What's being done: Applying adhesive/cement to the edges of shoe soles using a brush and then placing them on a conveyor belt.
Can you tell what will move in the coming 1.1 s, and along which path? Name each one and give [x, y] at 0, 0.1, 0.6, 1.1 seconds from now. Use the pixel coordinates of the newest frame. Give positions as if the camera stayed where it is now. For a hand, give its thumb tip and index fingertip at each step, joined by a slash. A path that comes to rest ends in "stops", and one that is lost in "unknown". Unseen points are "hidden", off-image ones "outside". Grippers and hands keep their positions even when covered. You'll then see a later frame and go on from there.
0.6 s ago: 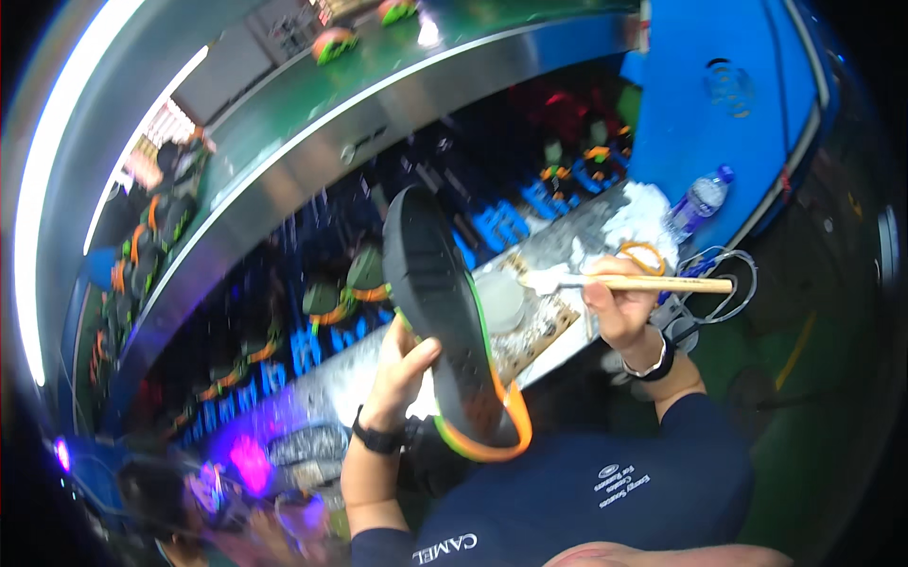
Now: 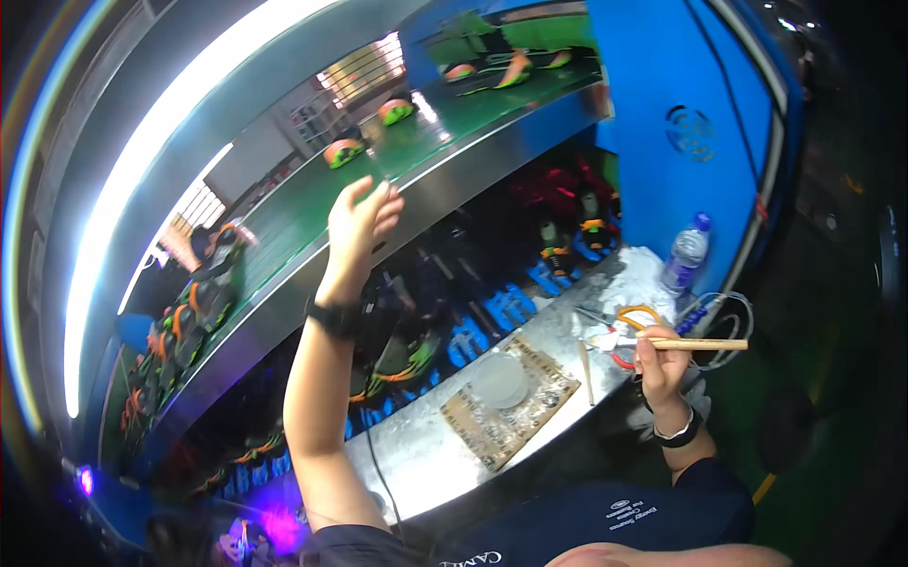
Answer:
wooden-handled glue brush: [678, 343] [665, 340] [632, 347] [620, 345]
black shoe sole with green patterned tread: hidden hidden [208, 294] [171, 294]
left hand: [382, 184]/[373, 181] [321, 249]/[302, 236] [236, 288]/[196, 308] [148, 270]/[118, 291]
right hand: [645, 343]/[646, 337] [634, 340]/[634, 336] [599, 350]/[600, 346] [586, 349]/[587, 344]

